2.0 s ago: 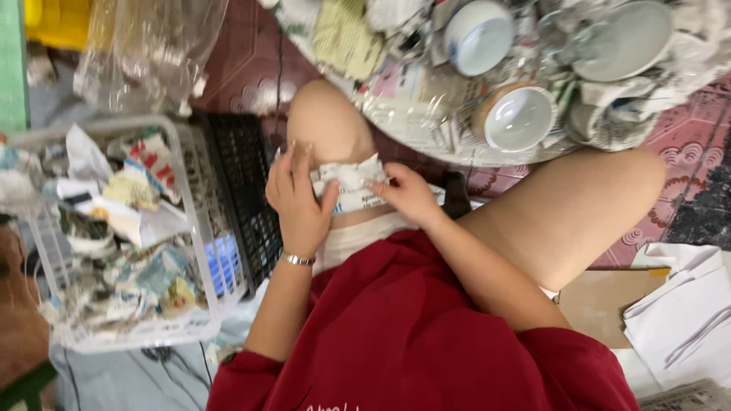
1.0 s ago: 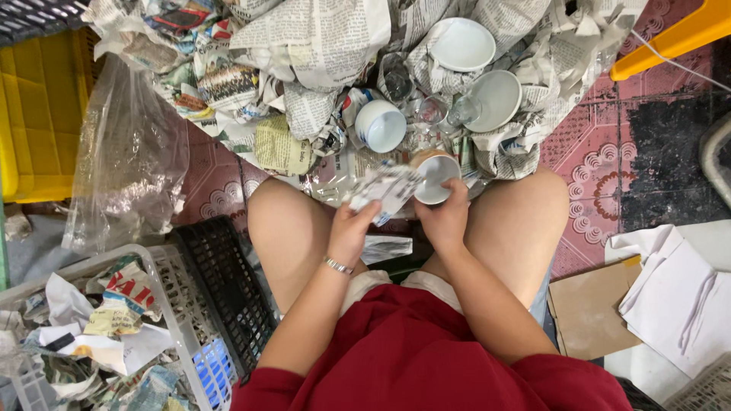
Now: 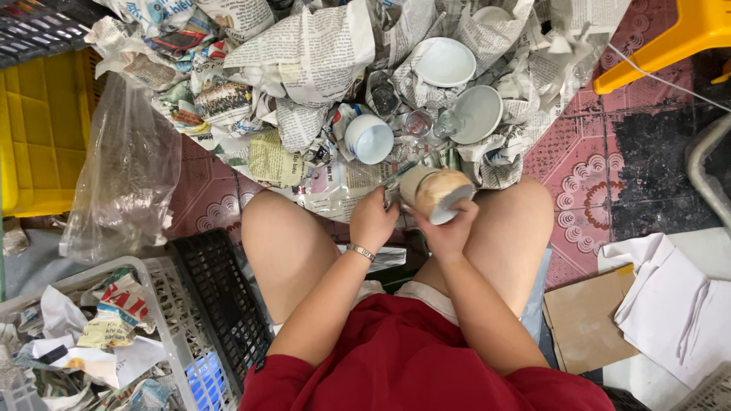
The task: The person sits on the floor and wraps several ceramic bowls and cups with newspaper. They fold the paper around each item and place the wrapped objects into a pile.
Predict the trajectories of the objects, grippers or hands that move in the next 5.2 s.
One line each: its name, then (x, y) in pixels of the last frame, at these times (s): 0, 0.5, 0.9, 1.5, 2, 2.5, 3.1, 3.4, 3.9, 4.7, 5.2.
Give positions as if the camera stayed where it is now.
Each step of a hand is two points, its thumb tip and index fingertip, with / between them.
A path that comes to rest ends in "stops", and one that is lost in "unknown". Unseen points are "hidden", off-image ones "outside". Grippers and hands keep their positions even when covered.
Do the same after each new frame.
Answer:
orange patterned ceramic cup: (437, 193) (424, 185) (425, 182) (427, 179) (417, 174) stops
yellow, green and red newspaper sheet: (275, 159) (275, 159) (275, 159) (285, 148) (272, 182) (387, 252) (395, 239) (394, 247) (360, 253) (311, 263) (297, 234)
small white ceramic bowl: hidden hidden hidden hidden hidden hidden hidden (389, 228) (356, 266) (323, 253) (321, 199)
left hand: (398, 204)/(386, 194) (375, 212)/(365, 194) (305, 188)/(261, 154) (314, 172)/(259, 127) (304, 195)/(241, 171) (359, 260)/(387, 233) (374, 241)/(376, 226) (355, 239)/(368, 228) (338, 249)/(342, 240) (298, 260)/(306, 250) (267, 253)/(281, 248)
right hand: (415, 209)/(455, 203) (405, 207)/(431, 189) (409, 209)/(433, 185) (410, 213)/(433, 185) (410, 225)/(435, 191) (396, 260)/(399, 214) (425, 225)/(420, 208) (438, 214)/(415, 210) (400, 251)/(398, 235) (364, 231)/(362, 237) (358, 196)/(357, 200)

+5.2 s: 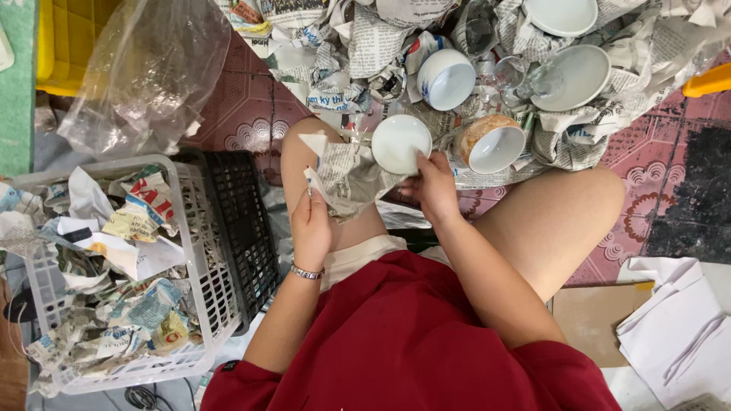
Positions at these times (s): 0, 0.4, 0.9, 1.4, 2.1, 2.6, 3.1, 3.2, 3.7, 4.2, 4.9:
yellow, green and red newspaper sheet: (346, 177) (340, 171) (350, 190) (316, 194) (341, 201) (341, 198) (344, 205) (342, 204) (342, 203) (342, 203) (337, 194)
small white ceramic bowl: (401, 144) (395, 129) stops
left hand: (317, 188)/(329, 187) (312, 189)/(327, 179) (317, 199)/(322, 194) (379, 238)/(386, 219) (360, 250)/(359, 203) (355, 254)/(345, 254) (335, 239)/(331, 235) (331, 234)/(327, 231) (328, 229)/(323, 226) (330, 229)/(325, 226) (310, 209)/(305, 208)
right hand: (421, 154)/(417, 157) (405, 152)/(413, 143) (401, 212)/(405, 190) (395, 240)/(391, 229) (406, 236)/(373, 226) (396, 232)/(390, 223) (376, 214)/(372, 205) (374, 211)/(368, 193) (372, 215)/(362, 172) (372, 211)/(366, 172) (363, 180)/(365, 171)

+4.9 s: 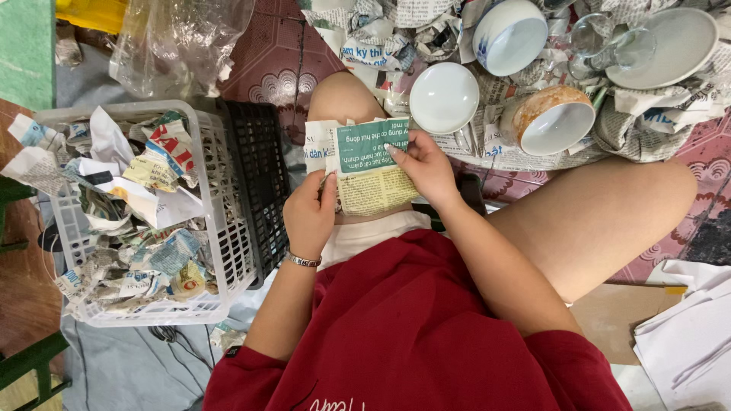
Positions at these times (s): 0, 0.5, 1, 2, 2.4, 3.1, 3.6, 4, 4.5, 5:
yellow, green and red newspaper sheet: (363, 163) (365, 169) (366, 176) (385, 173) (388, 204) (379, 187) (376, 182) (400, 213) (435, 195) (429, 209)
left hand: (334, 177)/(328, 174) (332, 180)/(324, 171) (374, 195)/(365, 167) (383, 238)/(390, 201) (368, 233)/(389, 216) (347, 195)/(343, 200) (343, 175)/(326, 163) (394, 237)/(379, 175) (419, 221)/(424, 217) (421, 225)/(433, 213)
right hand: (392, 151)/(394, 141) (390, 194)/(390, 161) (393, 202)/(387, 197) (431, 193)/(416, 192) (458, 212)/(442, 166) (406, 186)/(402, 181) (403, 171)/(413, 147) (428, 200)/(425, 189) (435, 239)/(432, 197) (440, 226)/(439, 202)

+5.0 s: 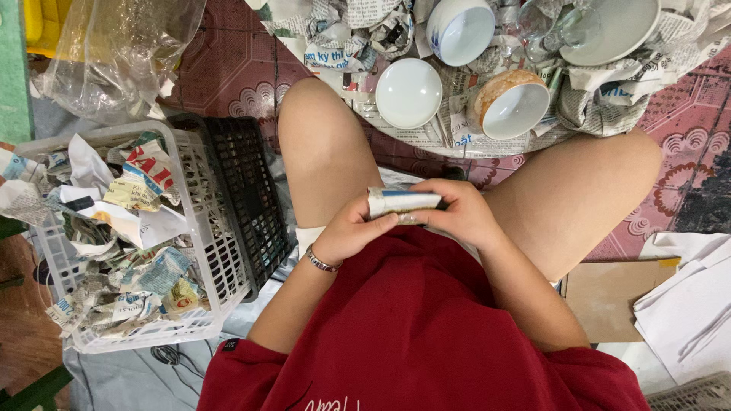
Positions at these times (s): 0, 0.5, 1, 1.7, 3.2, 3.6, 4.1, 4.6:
yellow, green and red newspaper sheet: (402, 202) (407, 191) (398, 188) (370, 184) (350, 171) (354, 146) hidden hidden
small white ceramic bowl: (409, 94) (409, 94) (409, 94) (409, 94) (406, 94) (417, 104) (423, 108) (419, 98)
left hand: (394, 218)/(406, 205) (383, 195)/(383, 164) (383, 191)/(385, 183) (353, 180)/(360, 166) (333, 171)/(337, 157) (336, 154)/(342, 145) (404, 107)/(407, 101) (389, 126)/(381, 98)
right hand: (414, 217)/(411, 194) (421, 194)/(418, 186) (412, 192)/(412, 177) (398, 178)/(390, 178) (396, 137)/(400, 94) (416, 138)/(411, 100) (428, 144)/(414, 108) (398, 137)/(410, 94)

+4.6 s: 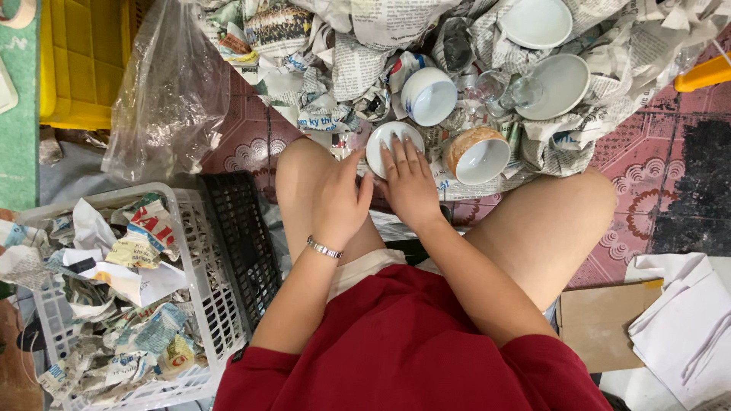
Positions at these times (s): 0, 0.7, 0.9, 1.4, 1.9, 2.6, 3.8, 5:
crumpled newspaper with blue lettering: (556, 145) (556, 145) (556, 145) (554, 147) (572, 150) (482, 226) (396, 226) (400, 227)
white ceramic saucer: (552, 87) (552, 87) (552, 87) (552, 87) (552, 87) (552, 87) (551, 104) (546, 128)
left hand: (369, 176)/(360, 153) (355, 193)/(352, 173) (355, 193)/(352, 175) (355, 193)/(352, 178) (356, 192)/(353, 179) (472, 264)/(459, 200) (374, 238)/(386, 215) (379, 241)/(389, 214)
right hand: (380, 182)/(386, 146) (572, 186)/(604, 164) (572, 160)/(598, 157) (572, 150)/(585, 159) (593, 156)/(603, 167) (511, 221)/(509, 213) (559, 122)/(549, 121) (512, 212)/(515, 196)

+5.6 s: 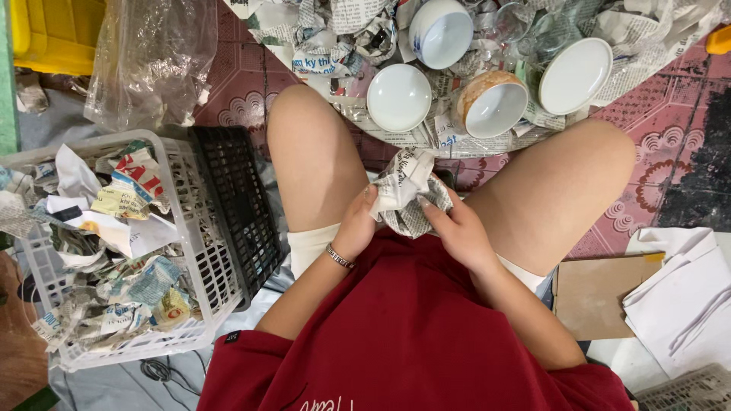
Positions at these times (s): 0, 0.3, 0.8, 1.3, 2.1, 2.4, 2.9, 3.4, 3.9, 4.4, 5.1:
crumpled newspaper with blue lettering: (408, 192) (401, 196) (390, 197) (396, 190) (422, 206) (422, 205) (433, 233) (411, 205) (407, 201) (406, 201) (411, 198)
blue ceramic mug: hidden hidden (387, 186) (396, 182) (413, 191) (430, 194) (630, 160) (690, 60) outside outside outside
left hand: (371, 185)/(393, 189) (367, 187)/(384, 186) (362, 174)/(398, 164) (364, 177)/(385, 163) (374, 181)/(399, 180) (375, 184)/(393, 189) (394, 208)/(390, 221) (379, 211)/(371, 208) (383, 211)/(375, 205) stops
right hand: (426, 205)/(423, 182) (429, 199)/(428, 179) (437, 200)/(425, 181) (451, 190)/(457, 166) (425, 210)/(440, 197) (442, 211)/(450, 212) (612, 180)/(602, 176) (677, 86)/(659, 99) outside outside outside

